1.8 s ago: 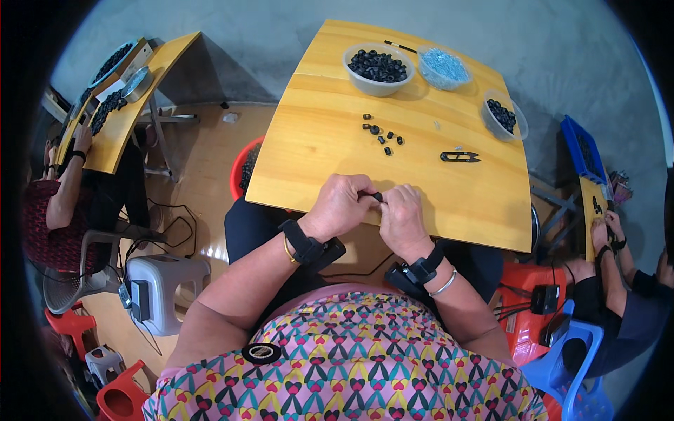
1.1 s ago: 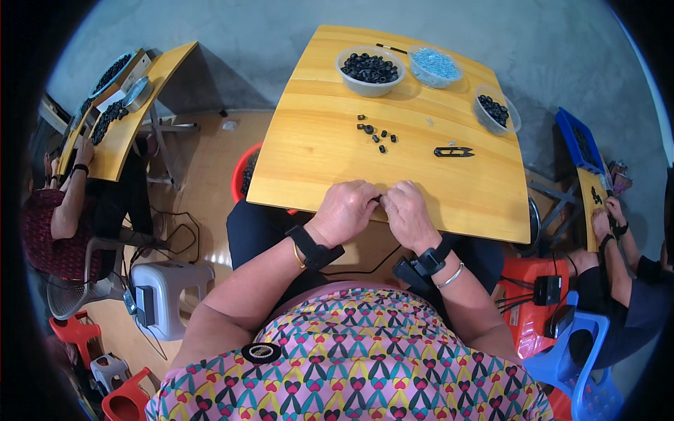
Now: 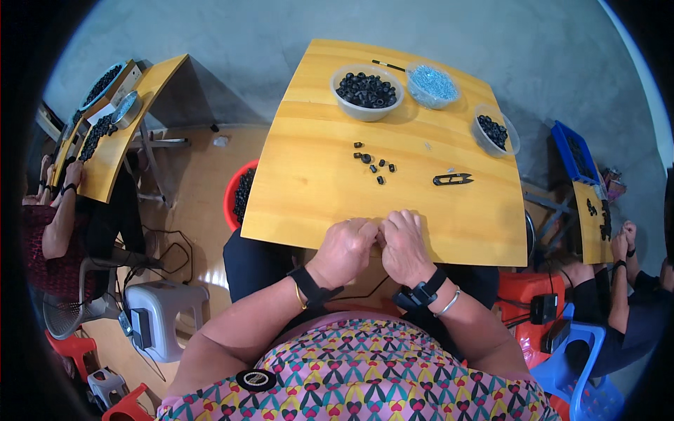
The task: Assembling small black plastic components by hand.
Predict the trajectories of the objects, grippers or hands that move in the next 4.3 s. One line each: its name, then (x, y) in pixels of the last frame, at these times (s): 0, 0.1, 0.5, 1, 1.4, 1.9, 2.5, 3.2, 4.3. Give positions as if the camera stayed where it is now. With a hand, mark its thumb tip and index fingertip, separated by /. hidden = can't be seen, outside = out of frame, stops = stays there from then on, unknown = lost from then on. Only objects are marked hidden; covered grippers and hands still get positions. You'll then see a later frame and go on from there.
round black plastic cap assembly: hidden hidden hidden (373, 211) (400, 238) (408, 255) (408, 239) (402, 229) hidden
left hand: (368, 242)/(371, 240) (366, 242)/(369, 241) (364, 242)/(366, 241) (362, 212)/(365, 217) (389, 244)/(394, 246) (390, 250)/(403, 254) (387, 241)/(402, 245) (386, 230)/(397, 238) (398, 216)/(405, 226)
right hand: (386, 240)/(383, 240) (383, 242)/(381, 241) (381, 240)/(381, 239) (405, 229)/(406, 228) (410, 242)/(414, 241) (421, 251)/(423, 252) (424, 237)/(417, 226) (402, 237)/(400, 229) (366, 148)/(357, 141)

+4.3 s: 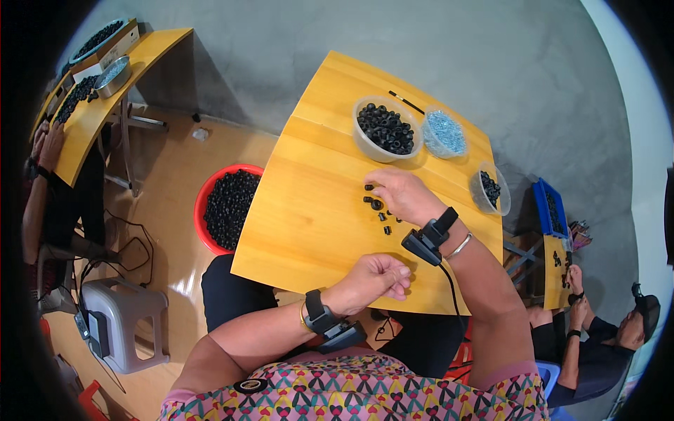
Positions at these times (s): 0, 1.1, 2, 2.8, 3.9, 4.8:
round black plastic cap: (376, 204) (385, 202) (399, 263) hidden (392, 257) (400, 262)
small black plastic insert: (368, 199) hidden hidden hidden (436, 236) hidden
left hand: (403, 269)/(406, 278) (400, 262)/(408, 272) (394, 258)/(404, 259) unknown
right hand: (377, 192)/(370, 182) (385, 210)/(388, 197) (447, 228)/(447, 230) (432, 201)/(439, 200) (425, 246)/(431, 230) (428, 240)/(432, 240)

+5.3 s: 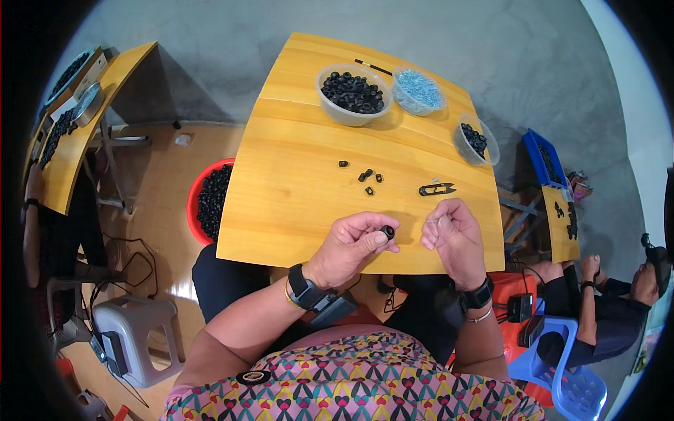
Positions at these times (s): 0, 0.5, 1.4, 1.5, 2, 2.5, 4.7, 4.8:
small black plastic insert: hidden hidden hidden hidden (416, 219) (414, 228) (401, 229) (401, 229)
right hand: (440, 218)/(438, 217) (406, 230)/(403, 227) (421, 225)/(412, 226) (429, 220)/(413, 230) (426, 224)/(400, 205) (415, 231)/(411, 222) (401, 235)/(403, 228) (400, 236)/(403, 230)

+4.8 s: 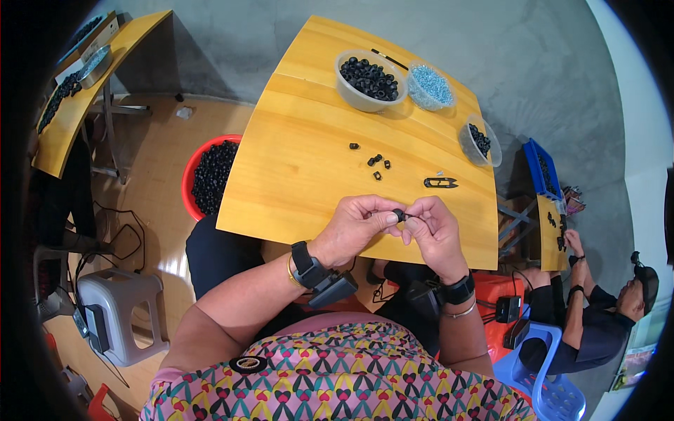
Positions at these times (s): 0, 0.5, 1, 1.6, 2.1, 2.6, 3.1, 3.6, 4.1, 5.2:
right hand: (406, 223)/(410, 217) (407, 225)/(411, 222) (402, 228)/(407, 231) (401, 236)/(399, 221) (401, 238)/(394, 221) (395, 239)/(389, 221) (398, 235)/(386, 217) (399, 238)/(391, 216) (391, 238)/(382, 214) (395, 237)/(393, 213)

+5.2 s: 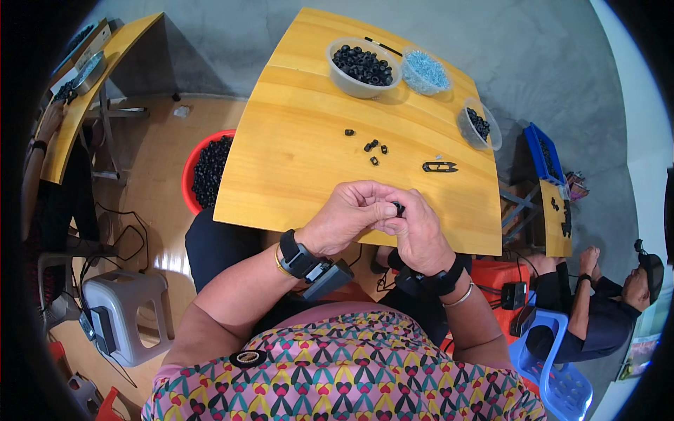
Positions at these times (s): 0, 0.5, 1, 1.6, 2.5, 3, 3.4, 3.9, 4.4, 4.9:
round black plastic cap: (398, 209) (391, 219) (401, 209) (385, 210) (373, 214) hidden hidden hidden (403, 192) (443, 227)
left hand: (390, 209)/(398, 197) (411, 261)/(414, 206) (392, 200)/(399, 207) (382, 209)/(388, 209) (367, 218)/(373, 211) (367, 220)/(370, 218) (365, 219)/(368, 220) (363, 216)/(366, 216) (391, 197)/(394, 202) (430, 237)/(439, 226)
right hand: (393, 223)/(389, 198) (385, 236)/(384, 211) (396, 222)/(395, 197) (380, 222)/(386, 199) (379, 222)/(385, 222) (375, 217)/(378, 218) (378, 219)/(378, 220) (376, 215)/(376, 220) (434, 204)/(427, 211) (448, 240)/(449, 239)

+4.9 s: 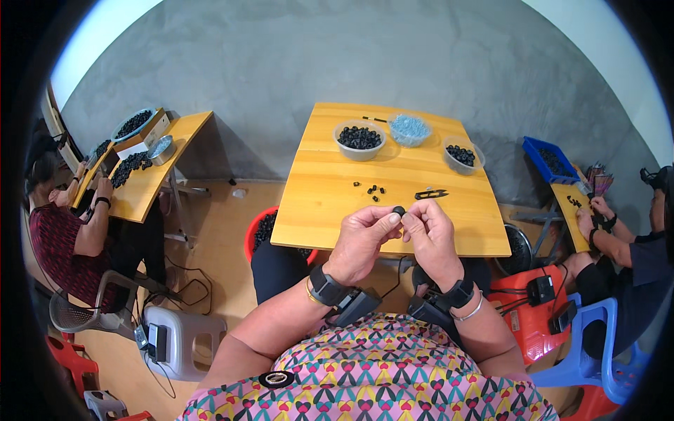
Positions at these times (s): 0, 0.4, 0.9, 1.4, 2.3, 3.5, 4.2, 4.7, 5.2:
left hand: (390, 219)/(397, 213) (390, 222)/(395, 213) (386, 218)/(391, 217) (379, 214)/(386, 216) (385, 211)/(393, 214) (382, 222)/(390, 226) (347, 198)/(326, 179) (368, 186)/(330, 156) (376, 192)/(336, 156)
right hand: (403, 218)/(408, 220) (403, 219)/(406, 219) (398, 213)/(403, 216) (412, 208)/(412, 212) (398, 214)/(394, 206) (358, 143)/(360, 130) (378, 149)/(380, 152) (386, 150)/(380, 134) (389, 162)/(392, 138)

